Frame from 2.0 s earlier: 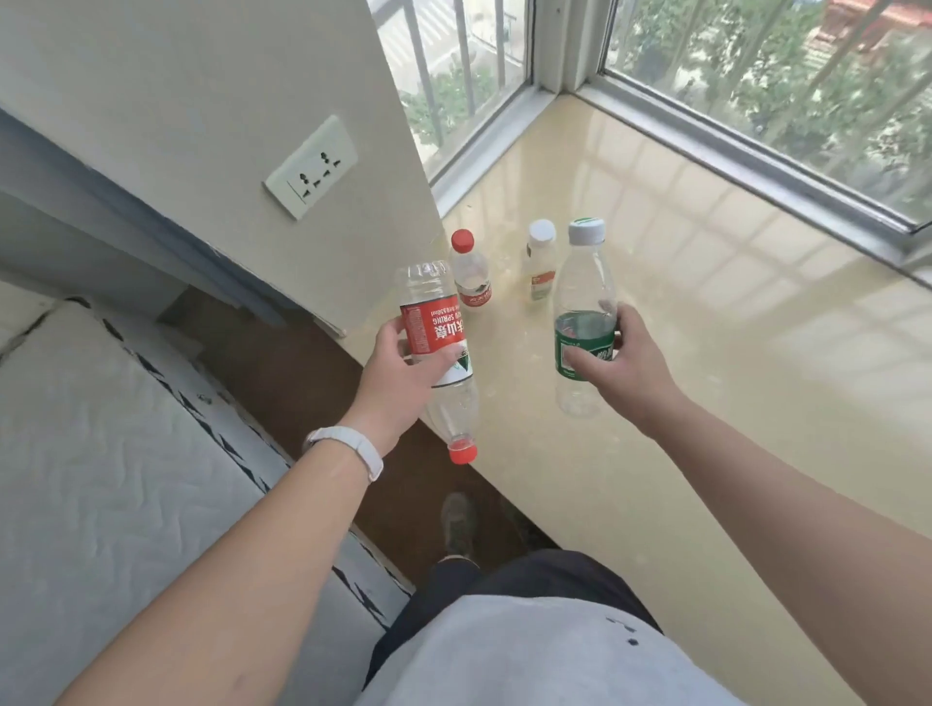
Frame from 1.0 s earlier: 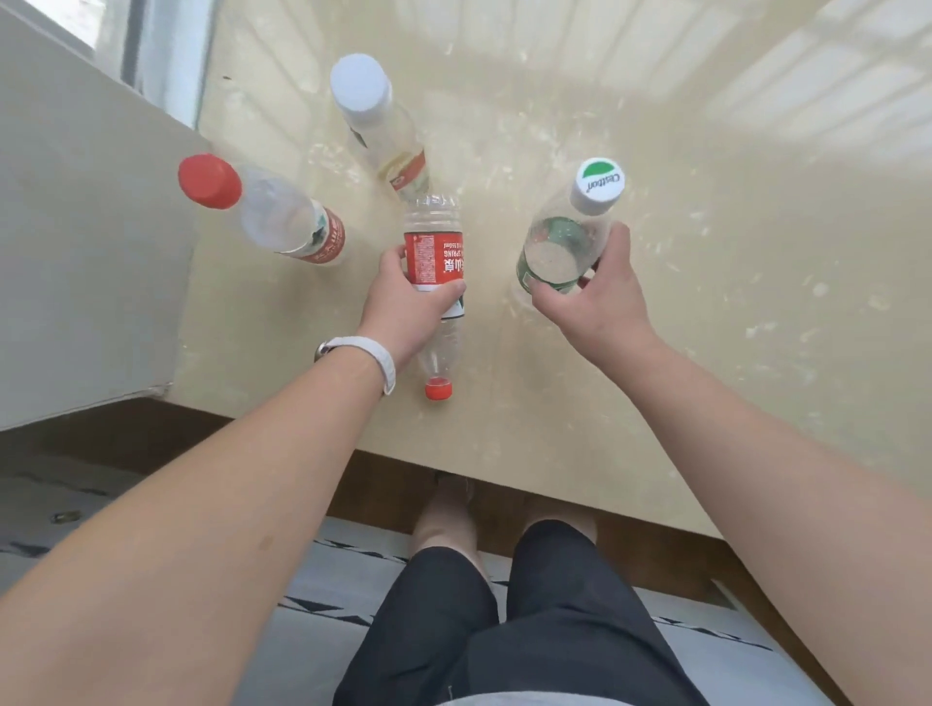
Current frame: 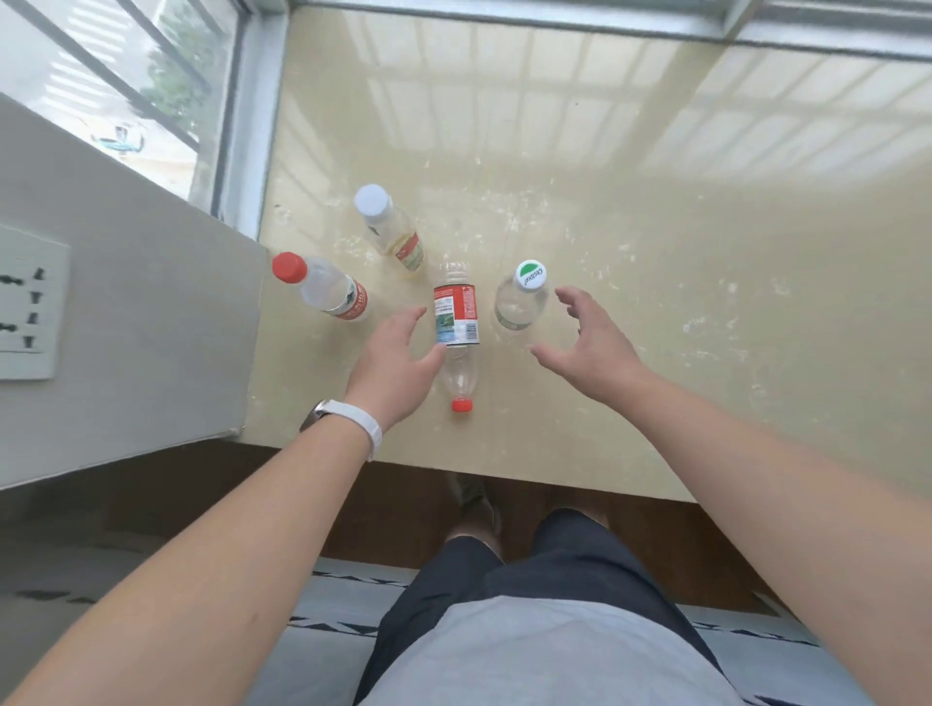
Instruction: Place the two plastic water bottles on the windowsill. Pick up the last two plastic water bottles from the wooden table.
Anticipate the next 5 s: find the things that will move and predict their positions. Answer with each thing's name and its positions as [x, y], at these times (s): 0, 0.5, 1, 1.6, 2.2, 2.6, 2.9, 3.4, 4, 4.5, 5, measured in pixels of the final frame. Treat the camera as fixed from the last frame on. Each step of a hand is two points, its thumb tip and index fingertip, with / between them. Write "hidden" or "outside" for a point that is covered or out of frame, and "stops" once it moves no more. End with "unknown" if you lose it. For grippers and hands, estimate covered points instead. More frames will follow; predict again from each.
left hand: [442, 342]/[423, 306] [460, 400]/[454, 343] [599, 482]/[610, 406] outside outside outside outside outside outside unknown
right hand: [532, 347]/[559, 292] [591, 416]/[610, 355] [757, 506]/[783, 425] outside outside outside outside outside outside outside outside

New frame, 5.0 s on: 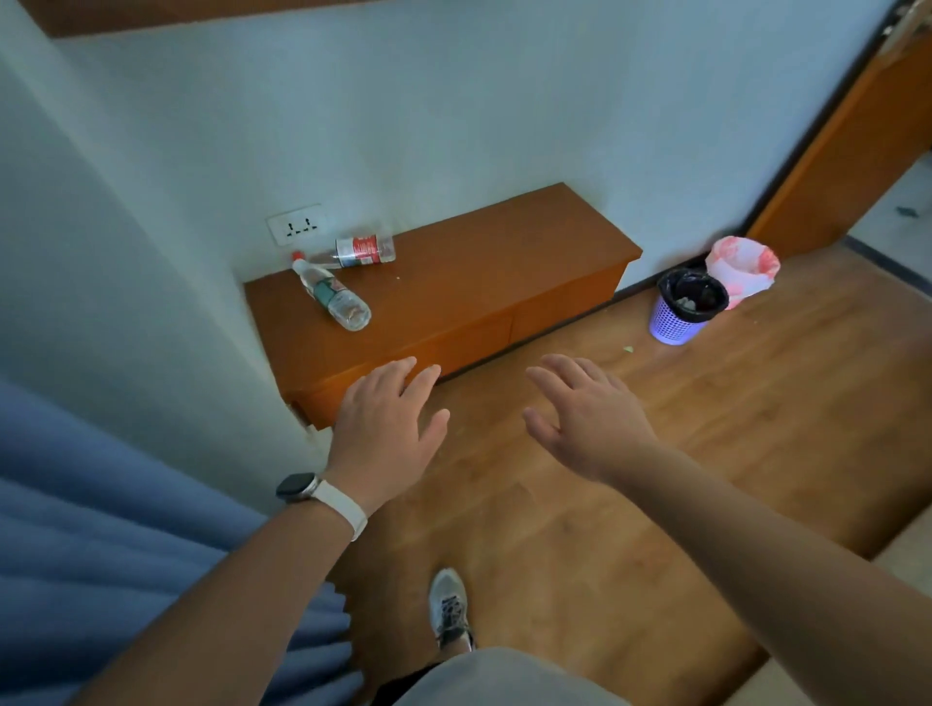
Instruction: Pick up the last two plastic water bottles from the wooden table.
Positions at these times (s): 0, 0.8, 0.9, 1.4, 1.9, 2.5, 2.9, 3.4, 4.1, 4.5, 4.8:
green-label water bottle: [332, 294] [332, 294] [332, 294] [332, 294] [332, 294] [332, 297] [332, 300] [329, 307] [324, 260] [340, 255] [361, 292]
red-capped water bottle: [355, 252] [355, 252] [355, 252] [355, 252] [355, 252] [347, 252] [343, 262] [357, 271] [356, 221] [364, 210] [369, 245]
left hand: [446, 409]/[431, 368] [376, 294]/[364, 274] [370, 287]/[357, 268] [387, 249]/[370, 242] [359, 263]/[344, 264] [343, 283]/[325, 296] [347, 288]/[328, 297] [343, 294]/[320, 303] [355, 249]/[325, 249] [381, 242]/[347, 243] [402, 276]/[374, 274]
right hand: [524, 409]/[526, 370] [436, 269]/[437, 252] [430, 261]/[429, 246] [435, 210]/[427, 210] [408, 236]/[400, 227] [364, 249]/[356, 230] [357, 259]/[348, 241] [362, 269]/[363, 258] [366, 220]/[355, 206] [390, 207]/[369, 193] [407, 241]/[379, 225]

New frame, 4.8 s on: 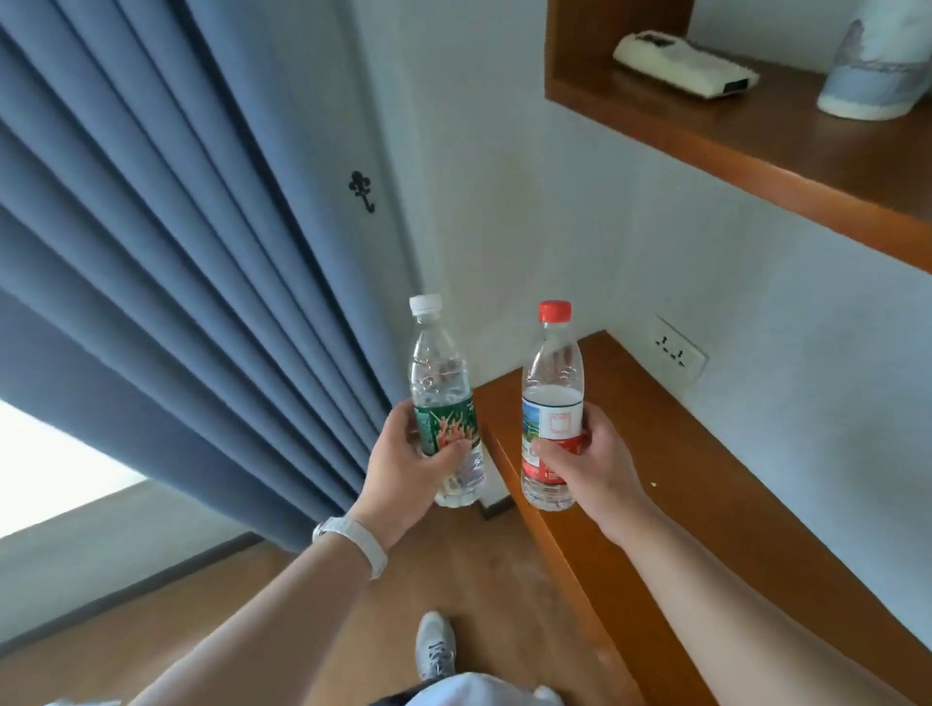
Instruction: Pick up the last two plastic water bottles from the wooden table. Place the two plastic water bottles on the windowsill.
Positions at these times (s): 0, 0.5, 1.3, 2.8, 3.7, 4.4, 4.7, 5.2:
green-label water bottle: [444, 405] [190, 465] outside outside outside outside outside outside
red-capped water bottle: [552, 408] [336, 418] outside outside outside outside outside outside
left hand: [464, 443]/[436, 407] [212, 507]/[192, 469] outside outside outside outside outside outside
right hand: [530, 443]/[552, 406] [309, 469]/[324, 428] outside outside outside outside outside outside

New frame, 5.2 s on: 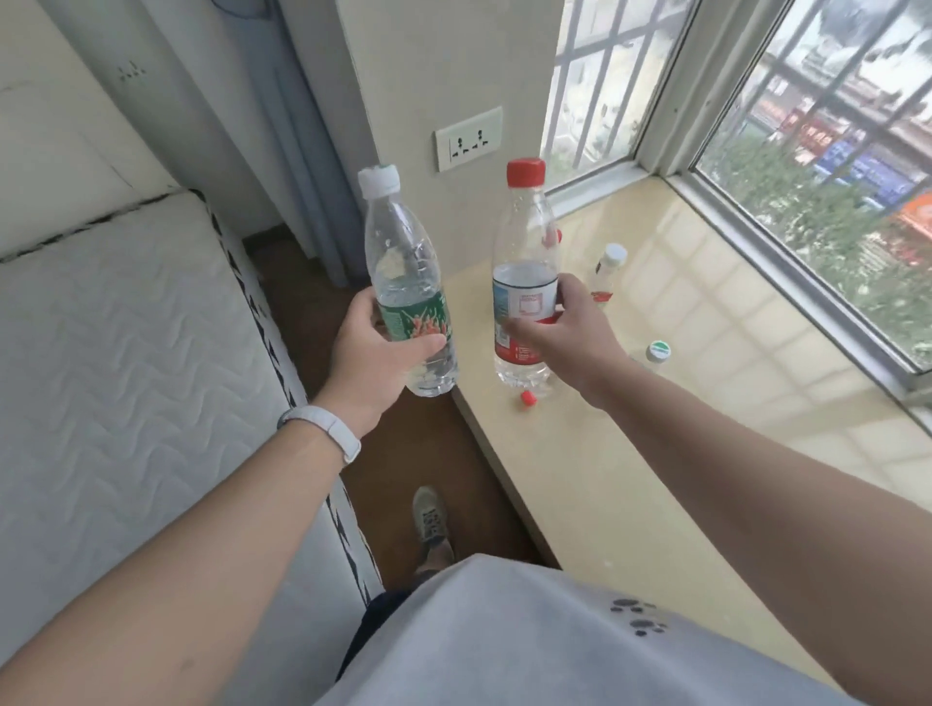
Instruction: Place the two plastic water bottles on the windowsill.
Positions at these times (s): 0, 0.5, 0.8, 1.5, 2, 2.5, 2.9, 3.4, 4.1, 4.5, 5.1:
red-capped water bottle: [559, 237] [559, 237] [559, 237] [559, 237] [559, 237] [559, 237] [559, 237] [559, 237] [559, 237] [548, 250] [511, 230]
white-capped yellowish bottle: [606, 275] [606, 275] [606, 275] [606, 275] [606, 275] [606, 275] [606, 275] [606, 275] [606, 275] [605, 276] [577, 259]
green-label water bottle: [409, 288] [377, 225] [400, 243] [429, 254] stops
red-capped water bottle: [524, 280] [463, 219] [470, 237] [474, 248] [462, 245] stops
left hand: [441, 340]/[406, 295] [404, 275]/[382, 239] [423, 282]/[400, 255] [447, 288]/[423, 270] [446, 283]/[418, 264] [446, 287]/[418, 276] [447, 311]/[438, 295] [504, 289]/[502, 264] [551, 270]/[536, 243] [564, 252]/[545, 241] [528, 227]/[513, 219]
right hand: [503, 321]/[527, 294] [445, 251]/[472, 238] [453, 268]/[478, 255] [459, 269]/[477, 259] [453, 264]/[468, 248] [458, 281]/[481, 260] [491, 296]/[504, 285] [567, 304]/[589, 295] [603, 278]/[638, 270] [592, 273]/[624, 266] [563, 258]/[586, 251]

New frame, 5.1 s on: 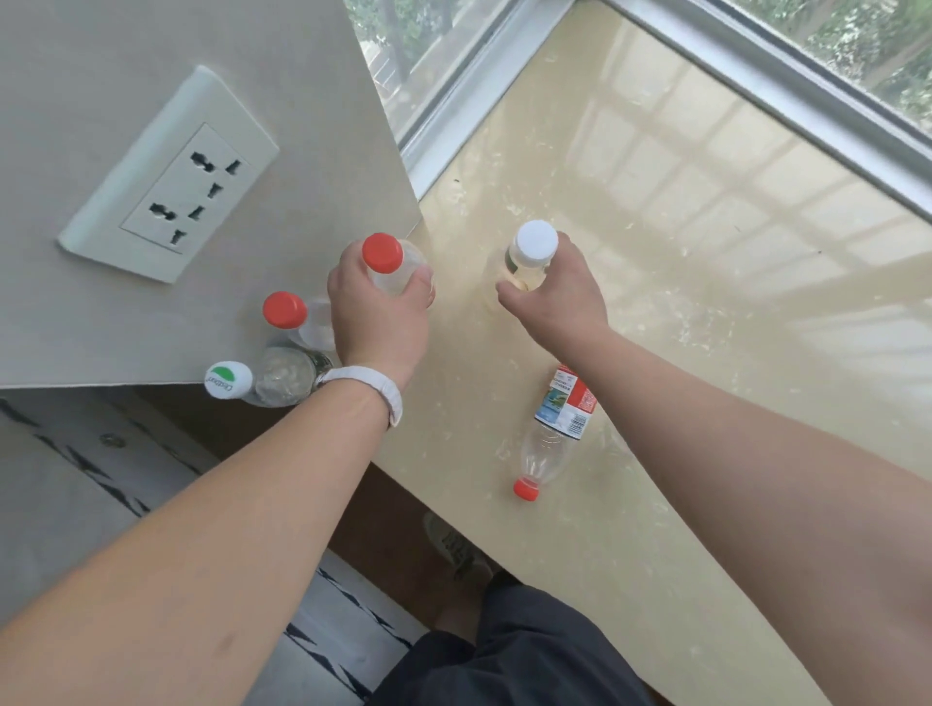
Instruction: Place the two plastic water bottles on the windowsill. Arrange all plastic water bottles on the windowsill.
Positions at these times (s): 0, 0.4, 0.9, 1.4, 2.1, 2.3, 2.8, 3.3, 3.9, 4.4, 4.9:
red-capped water bottle: [562, 415] [562, 415] [562, 415] [562, 415] [562, 415] [562, 415] [562, 415] [562, 415] [567, 421] [495, 330] [428, 309]
green-label water bottle: [654, 451] [654, 451] [654, 451] [654, 451] [654, 451] [654, 451] [654, 451] [685, 450] [692, 427] [656, 315] [509, 268]
red-capped water bottle: [393, 269] [374, 265] [365, 246] [373, 256] stops
white-capped yellowish bottle: [524, 262] [438, 225] [412, 211] stops
left hand: [422, 264]/[387, 249] [395, 250]/[358, 249] [393, 226]/[326, 237] [391, 278]/[312, 249] [451, 429]/[446, 365] [483, 477]/[493, 413] [544, 472]/[565, 417] [542, 441]/[602, 431] [535, 432]/[581, 433] [505, 360]/[477, 298] [459, 328]/[419, 276]
right hand: [504, 281]/[534, 241] [419, 256]/[427, 209] [400, 241]/[407, 191] [433, 236]/[447, 180] [519, 413]/[539, 359] [560, 474]/[585, 423] [674, 530]/[713, 490] [663, 470]/[727, 428] [662, 442]/[723, 406] [629, 337]/[685, 286] [492, 293]/[520, 232]

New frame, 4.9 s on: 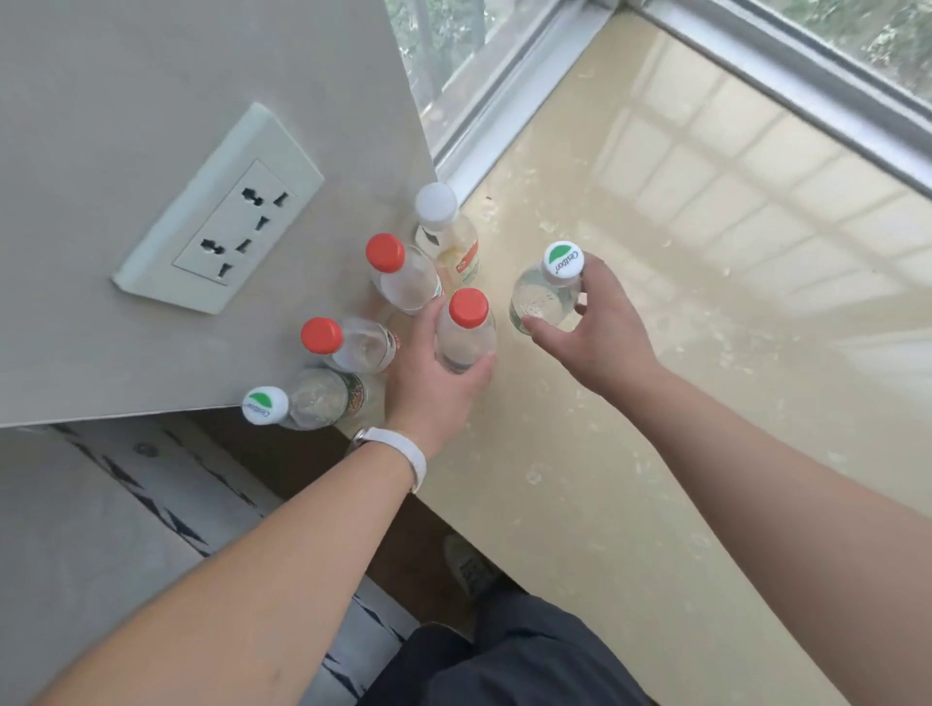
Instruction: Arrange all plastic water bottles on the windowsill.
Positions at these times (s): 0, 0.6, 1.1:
green-label water bottle: [546, 291] [499, 274] [498, 272]
left hand: [494, 353]/[454, 299] [491, 335]/[444, 299] [491, 339]/[436, 305]
right hand: [528, 317]/[558, 254] [487, 304]/[506, 240] [490, 308]/[510, 236]

